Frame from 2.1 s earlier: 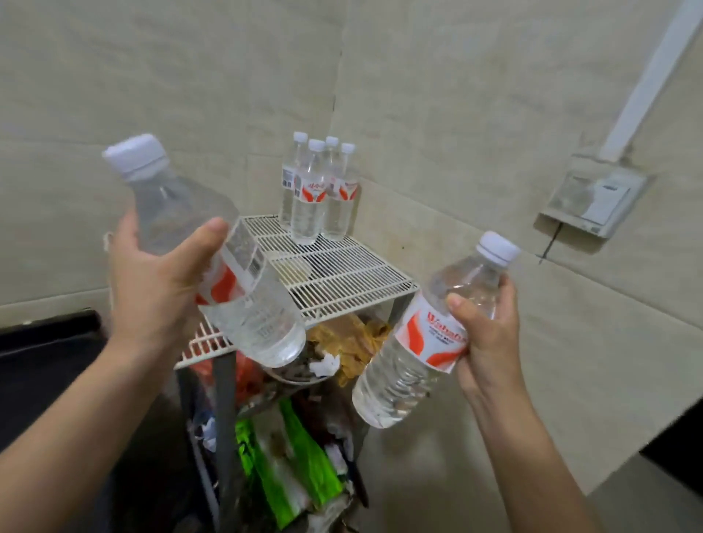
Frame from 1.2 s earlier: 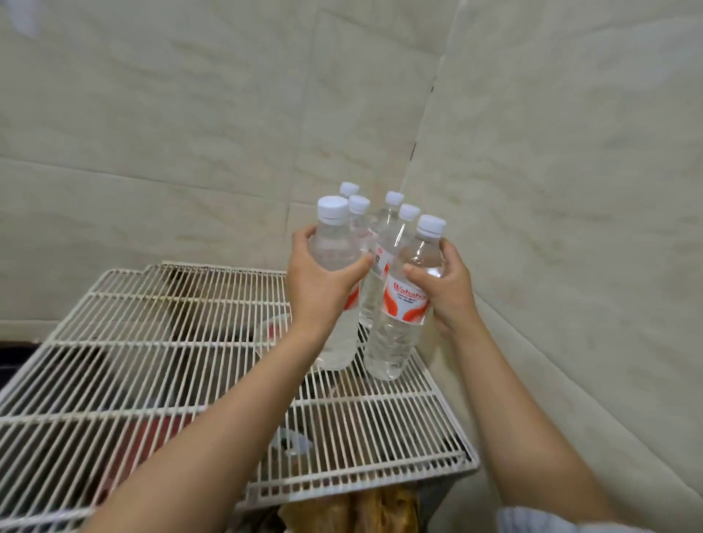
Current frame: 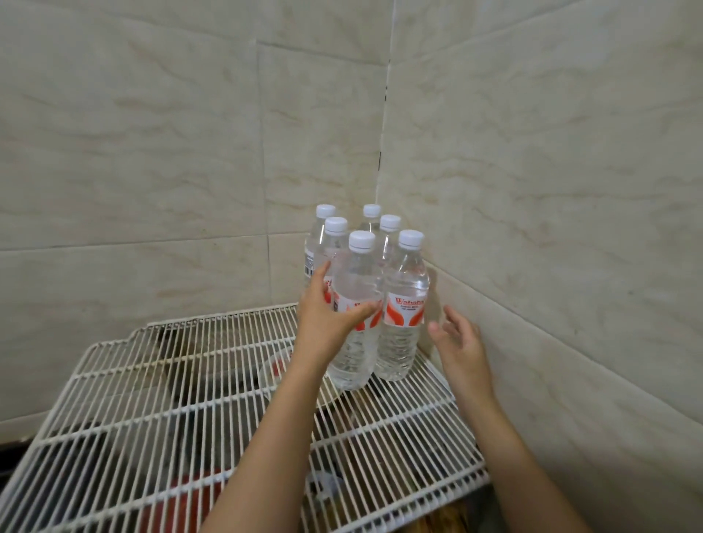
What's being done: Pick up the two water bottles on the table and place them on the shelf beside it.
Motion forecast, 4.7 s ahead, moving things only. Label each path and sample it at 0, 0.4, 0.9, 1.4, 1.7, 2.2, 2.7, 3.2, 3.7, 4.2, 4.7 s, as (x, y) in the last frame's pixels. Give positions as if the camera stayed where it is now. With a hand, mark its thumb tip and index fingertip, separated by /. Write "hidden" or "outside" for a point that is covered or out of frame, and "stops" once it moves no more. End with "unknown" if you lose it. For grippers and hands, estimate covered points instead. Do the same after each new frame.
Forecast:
left hand: (380, 302)/(333, 251) (285, 356)/(236, 317) outside unknown
right hand: (424, 322)/(440, 302) (350, 407)/(354, 377) outside unknown

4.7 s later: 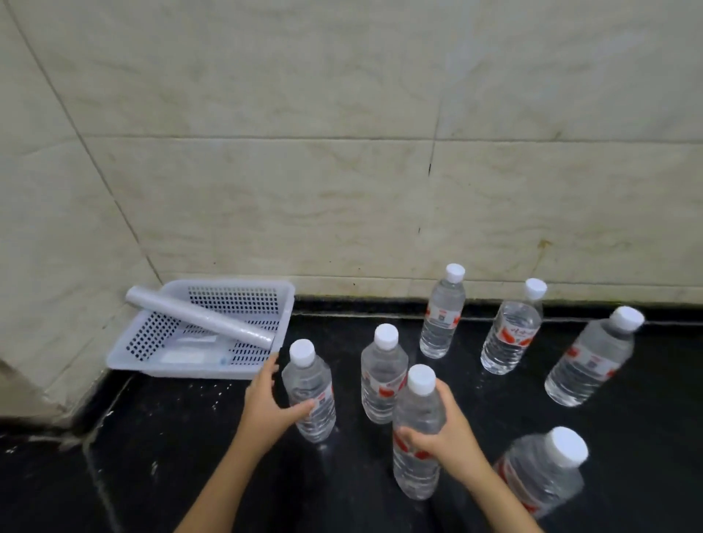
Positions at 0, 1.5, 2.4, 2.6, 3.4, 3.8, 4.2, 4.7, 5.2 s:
clear water bottle with red label: (310, 392) outside hidden outside outside hidden outside outside outside
clear water bottle with red label: (418, 433) outside hidden hidden hidden hidden outside outside outside
left hand: (315, 404)/(275, 349) outside unknown
right hand: (398, 436)/(412, 383) outside unknown

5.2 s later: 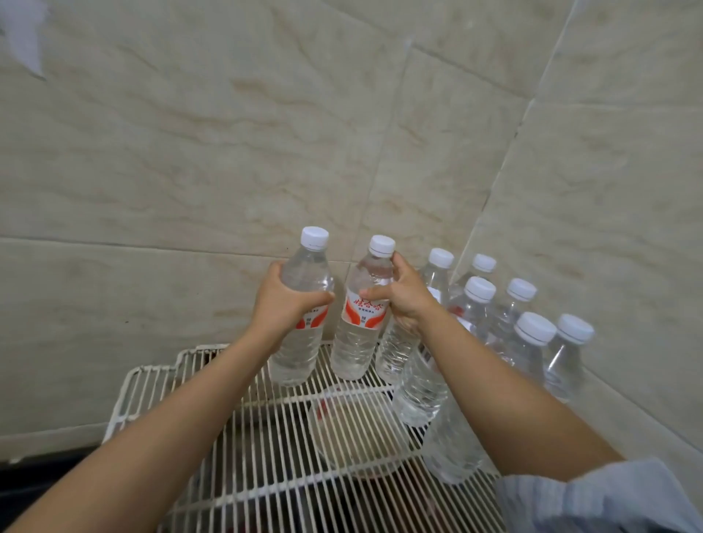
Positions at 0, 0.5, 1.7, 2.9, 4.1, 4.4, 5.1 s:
right hand: (356, 299)/(366, 257) (368, 289)/(384, 265) outside unknown

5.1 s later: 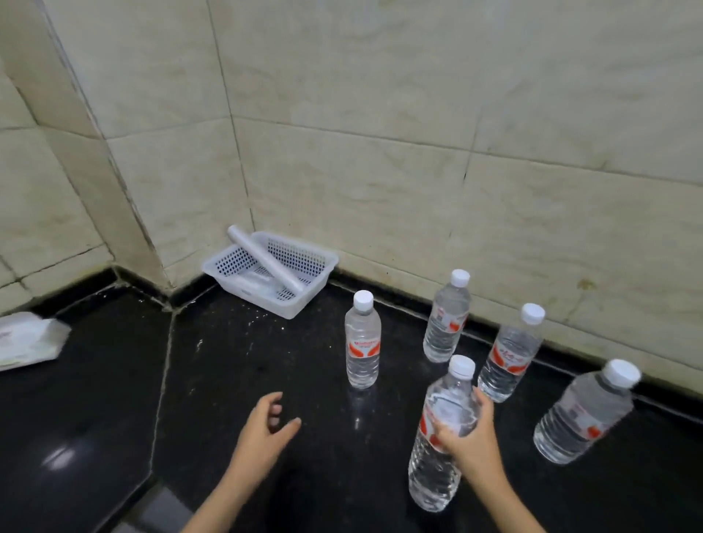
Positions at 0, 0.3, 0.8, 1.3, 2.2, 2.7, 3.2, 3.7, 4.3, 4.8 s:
clear water bottle with red label: (362, 341) (362, 339) (360, 343) (353, 385) outside hidden hidden hidden hidden hidden
clear water bottle with red label: (444, 435) (441, 439) (443, 461) (439, 478) hidden hidden hidden hidden hidden hidden
left hand: (298, 424)/(283, 397) (356, 356)/(336, 308) (369, 351)/(366, 315) (358, 399)/(368, 363) unknown
right hand: (428, 424)/(461, 386) (427, 443)/(453, 395) (431, 472)/(463, 427) (414, 474)/(466, 463) unknown

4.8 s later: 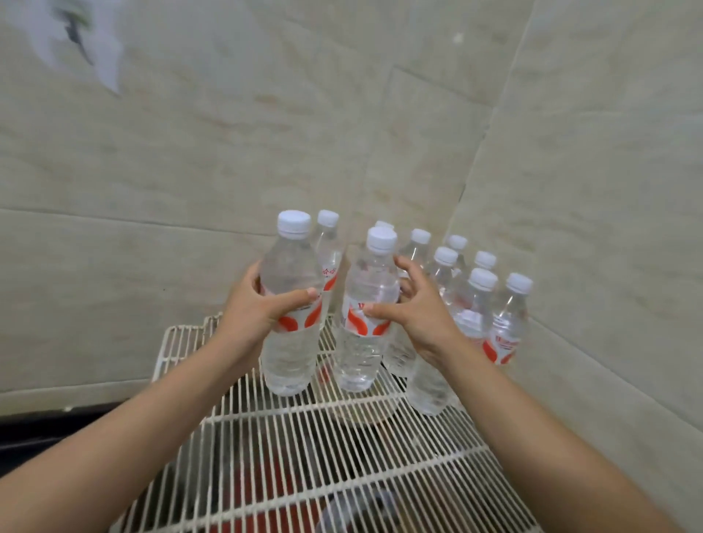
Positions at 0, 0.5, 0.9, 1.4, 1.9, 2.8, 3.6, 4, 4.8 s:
clear water bottle with red label: (291, 306) (327, 304) (332, 306) stops
clear water bottle with red label: (367, 311) (371, 305) (378, 310) stops
left hand: (318, 298)/(299, 263) (350, 291)/(331, 264) (358, 296)/(334, 269) (284, 353)/(263, 339) outside unknown
right hand: (360, 316)/(382, 264) (367, 302)/(379, 261) (383, 292)/(392, 262) (353, 372)/(365, 335) outside/(181, 478) unknown

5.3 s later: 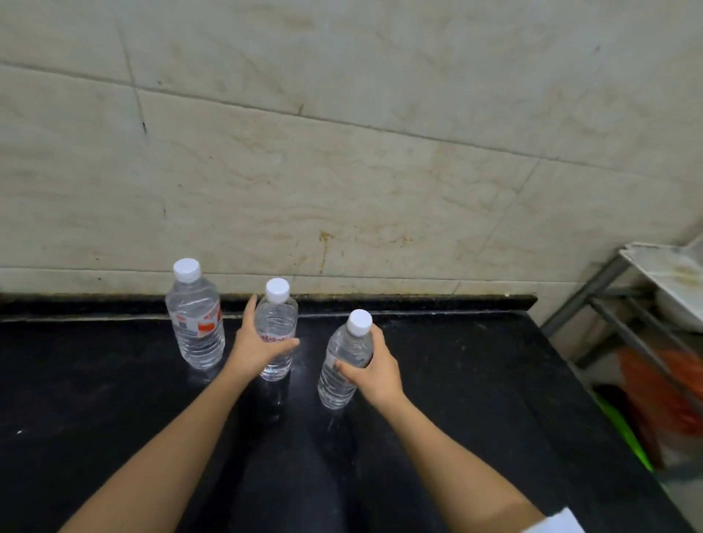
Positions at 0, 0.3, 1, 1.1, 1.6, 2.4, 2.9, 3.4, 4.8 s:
clear water bottle with red label: (276, 331) (283, 347) (293, 451) (300, 468) outside outside outside outside outside
clear water bottle with red label: (345, 360) (345, 361) (412, 441) (441, 464) outside outside outside outside outside
left hand: (298, 343)/(257, 297) (305, 358)/(280, 323) (321, 466)/(288, 415) (333, 481)/(294, 430) outside outside outside outside outside
right hand: (334, 363)/(355, 325) (333, 366)/(355, 326) (413, 449)/(439, 418) (442, 465)/(464, 430) outside outside outside outside outside

